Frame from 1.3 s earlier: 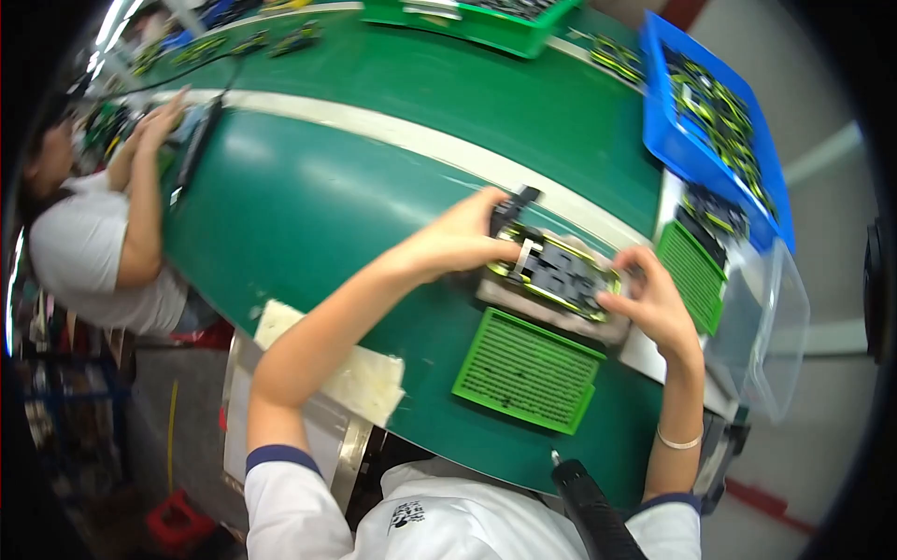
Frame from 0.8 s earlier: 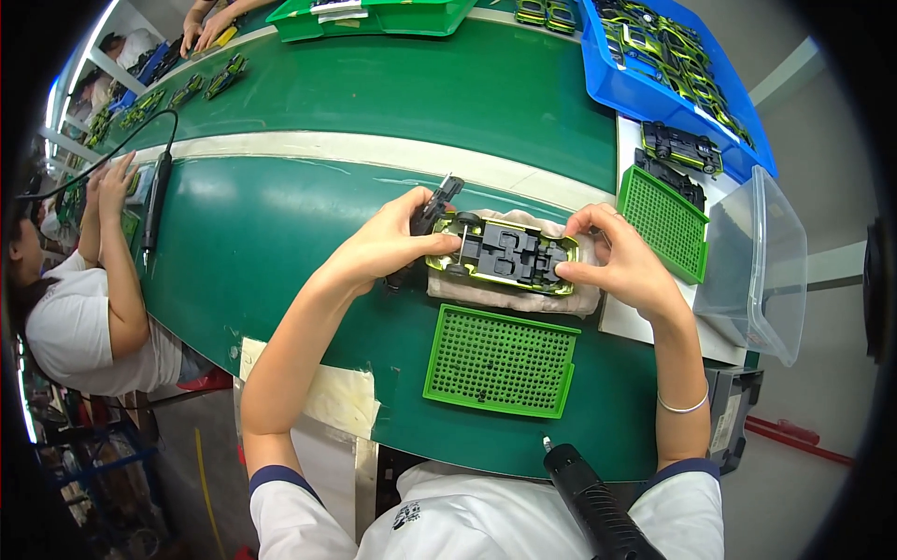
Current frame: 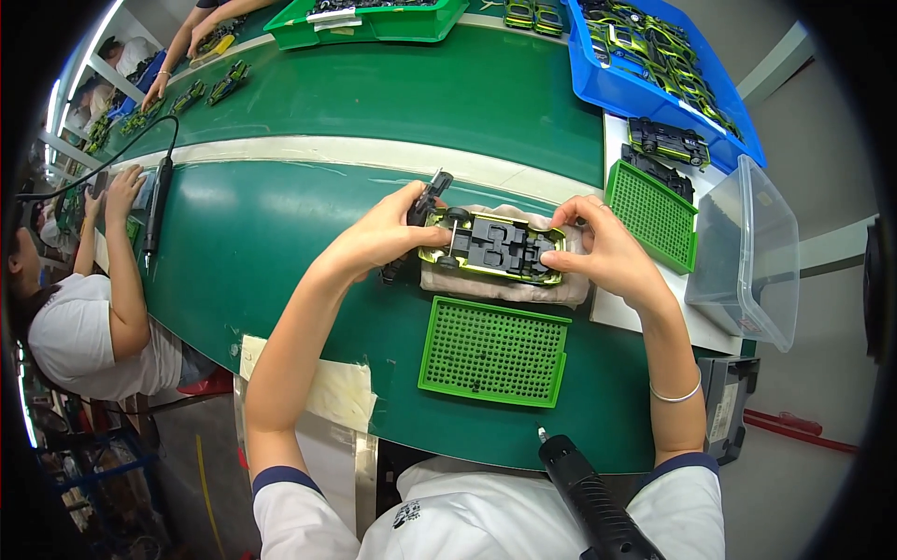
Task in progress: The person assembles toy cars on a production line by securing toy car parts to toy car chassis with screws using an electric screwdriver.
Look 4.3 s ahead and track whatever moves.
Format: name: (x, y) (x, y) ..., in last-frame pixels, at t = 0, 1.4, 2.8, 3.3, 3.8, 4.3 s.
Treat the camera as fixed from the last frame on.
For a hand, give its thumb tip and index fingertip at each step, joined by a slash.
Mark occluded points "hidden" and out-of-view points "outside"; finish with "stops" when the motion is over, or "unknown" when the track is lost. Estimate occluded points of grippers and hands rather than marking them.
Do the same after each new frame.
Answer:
axle with two black wheels: (453, 238) (451, 239) (451, 239) (451, 239) (451, 239) (448, 256)
axle with two black wheels: (583, 231) (538, 255) (535, 252) (536, 252) (535, 253) (541, 243)
right hand: (549, 261)/(559, 229) (540, 238)/(535, 206) (537, 290)/(537, 205) (537, 281)/(539, 211) (535, 284)/(538, 217) (542, 279)/(543, 206)

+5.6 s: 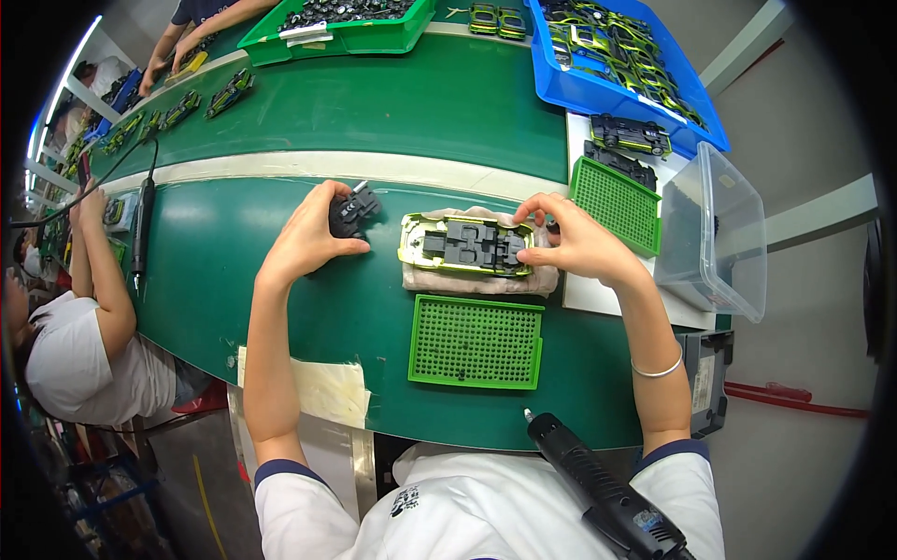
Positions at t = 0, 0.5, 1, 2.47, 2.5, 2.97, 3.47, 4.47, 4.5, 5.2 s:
lime green toy car body shell: (465, 246) (470, 247) (466, 268) (466, 268) (466, 268) (466, 268) (466, 248) stops
black toy car chassis plate: (349, 214) (316, 237) stops
black toy car interior insert: (474, 245) (476, 245) (476, 236) (422, 242) (422, 242) (432, 233) (467, 243) stops
axle with two black wheels: (552, 231) (548, 222) (558, 227) (515, 238) (515, 238) (523, 231) (574, 214) hidden hidden (552, 237)
left hand: (362, 245)/(347, 194) (429, 249)/(434, 224) (428, 248)/(425, 221) (409, 253)/(423, 215) (407, 252)/(422, 215) (431, 251)/(427, 194) (442, 266)/(444, 211) (441, 257)/(452, 230) (440, 255)/(452, 232) (351, 253)/(355, 179)
right hand: (523, 260)/(523, 222) (520, 258)/(519, 219) (518, 265)/(525, 220) (470, 256)/(464, 250) (470, 256)/(464, 251) (481, 234)/(469, 224) (528, 240)/(540, 196) (527, 286)/(522, 257) (527, 286)/(522, 258) (552, 220)/(542, 212)

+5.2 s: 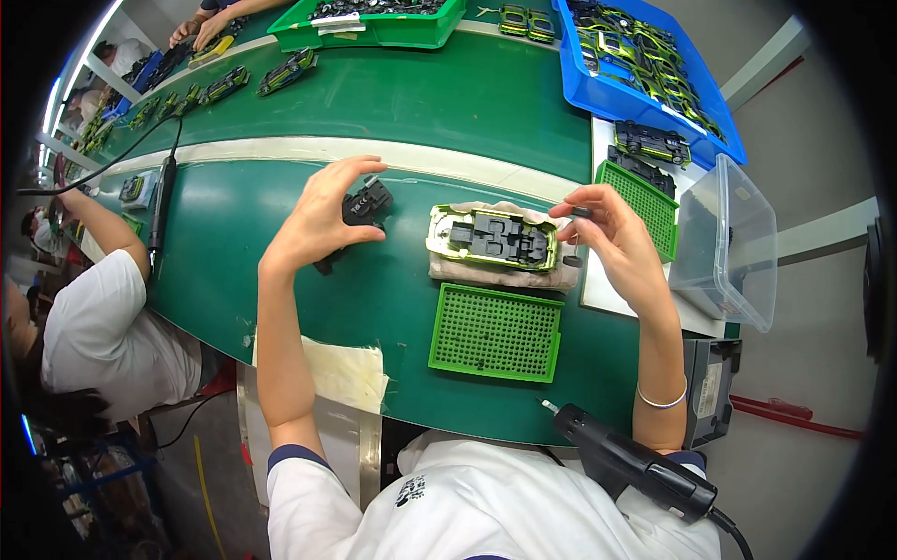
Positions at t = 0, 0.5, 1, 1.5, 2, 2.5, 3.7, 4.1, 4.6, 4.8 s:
black toy car chassis plate: (357, 213) (361, 208) (434, 224) (437, 224) (430, 221) (431, 222) (411, 231) (397, 206) (425, 223) (424, 224)
axle with two black wheels: hidden hidden (453, 251) (452, 248) (453, 246) (455, 246) (454, 233) stops
axle with two black wheels: (576, 235) (568, 221) (536, 242) stops
left hand: (378, 240)/(386, 167) (377, 231)/(374, 173) (456, 266)/(452, 168) (459, 269)/(447, 163) (452, 267)/(441, 156) (453, 265)/(442, 158) (451, 241)/(441, 202) (438, 238)/(437, 175) (446, 258)/(458, 177) (440, 259)/(460, 175)
right hand: (576, 219)/(567, 210) (563, 217)/(554, 207) (535, 228)/(529, 214) (535, 226)/(533, 207) (529, 241)/(532, 208) (524, 281)/(523, 216) (523, 254)/(520, 214) stops

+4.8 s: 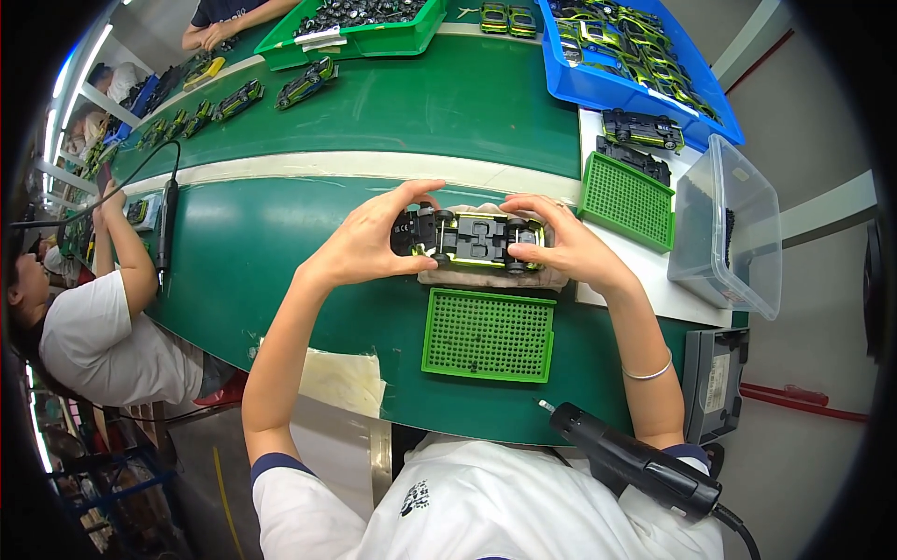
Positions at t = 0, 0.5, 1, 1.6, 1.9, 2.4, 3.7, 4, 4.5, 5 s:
lime green toy car body shell: (479, 239) (480, 240) (482, 254) (482, 254) (482, 254) (478, 241) (476, 241) (481, 239) (501, 231) (517, 165)
black toy car chassis plate: (411, 231) (408, 232) (484, 201) (479, 227) (480, 229) (535, 187) (503, 132) (501, 143) (511, 150) (491, 100)
black toy car interior insert: (484, 238) (484, 238) (484, 238) (484, 238) (484, 238) (484, 238) (482, 239) (485, 237) (499, 232) (495, 214)
axle with two black wheels: (442, 238) (442, 238) (442, 238) (442, 238) (442, 238) (442, 238) (443, 237) (445, 237) (462, 234) (460, 160)
axle with two black wheels: (516, 244) (516, 243) (516, 246) (516, 252) (516, 252) (516, 252) (490, 242) (487, 244) (485, 251) (489, 235)
left hand: (429, 264)/(442, 181) (429, 271)/(438, 176) (498, 237)/(522, 161) (425, 258)/(428, 200) (426, 261)/(430, 204) (419, 269)/(421, 202) (442, 279)/(443, 196) (438, 264)/(437, 212) (460, 261)/(445, 208) (422, 231)/(406, 145)
right hand: (512, 253)/(507, 209) (515, 250)/(510, 206) (530, 193)/(532, 151) (521, 208)/(519, 198) (519, 210)/(518, 199) (587, 170)/(583, 163) (537, 273)/(536, 159) (528, 287)/(523, 173) (519, 276)/(551, 170) (527, 221)/(548, 101)

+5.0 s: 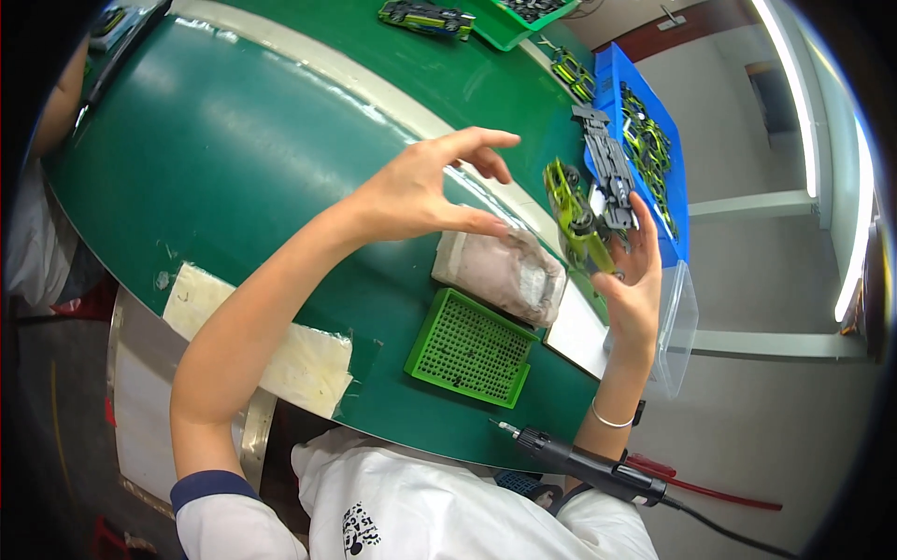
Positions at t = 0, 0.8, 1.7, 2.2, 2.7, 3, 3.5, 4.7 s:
lime green toy car body shell: (577, 220) (616, 232) hidden hidden (583, 238) (523, 251) (485, 213) (229, 100)
black toy car chassis plate: (607, 165) (714, 168) hidden hidden (667, 171) (575, 179) (569, 164) (383, 136)
black toy car interior insert: (559, 255) (620, 235) hidden hidden (589, 242) (524, 251) (488, 212) (234, 98)
axle with two black wheels: (576, 200) (597, 216) hidden hidden (569, 220) (501, 237) (452, 196) (194, 120)
axle with two black wheels: (594, 284) (685, 281) hidden hidden (636, 276) (564, 272) (523, 227) (268, 74)
lime green toy car with black chassis: (426, 18) (426, 18) (426, 18) (426, 18) (426, 18) (426, 18) (426, 18) (479, 46)
left hand: (495, 236)/(522, 145) (473, 242)/(501, 140) (466, 240)/(494, 142) (472, 241)/(501, 144) (473, 250)/(503, 137) (476, 283)/(515, 159) (439, 238)/(465, 129) (433, 70)/(438, 37)
right hand: (588, 277)/(634, 194) (612, 285)/(698, 213) unknown

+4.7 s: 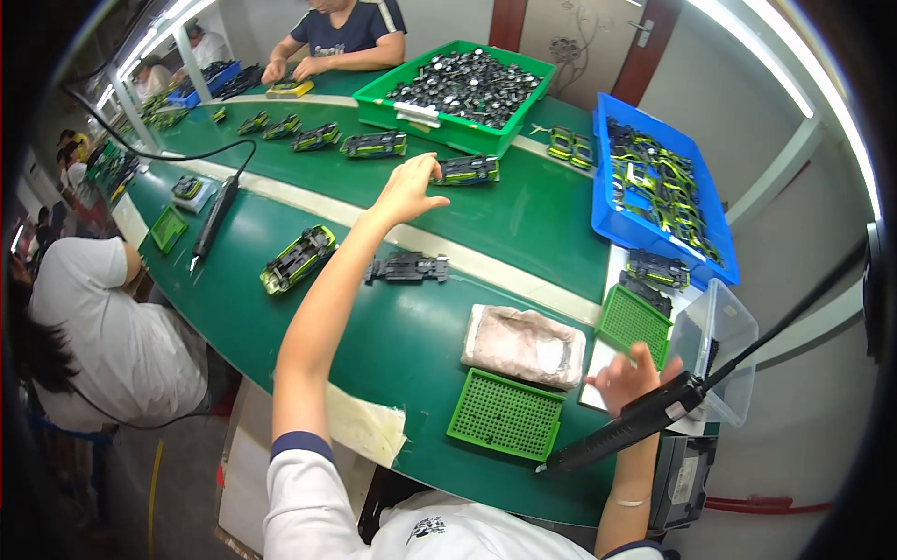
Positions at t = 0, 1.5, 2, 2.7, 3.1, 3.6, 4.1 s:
lime green toy car with black chassis: (464, 171) (520, 335) stops
black electric screwdriver: (628, 424) (602, 359) (598, 359) (624, 388) (633, 391) (687, 348) (670, 321)
left hand: (441, 202)/(432, 175) (494, 370)/(515, 293) (492, 372)/(515, 311) (506, 390)/(499, 386) (511, 391)/(507, 386) (494, 356)/(499, 320) (490, 354)/(492, 313)
right hand: (669, 364)/(628, 352) (582, 400)/(574, 321) (582, 402)/(570, 322) (637, 463)/(617, 340) (643, 469)/(626, 343) (707, 391)/(690, 295) (671, 352)/(650, 285)

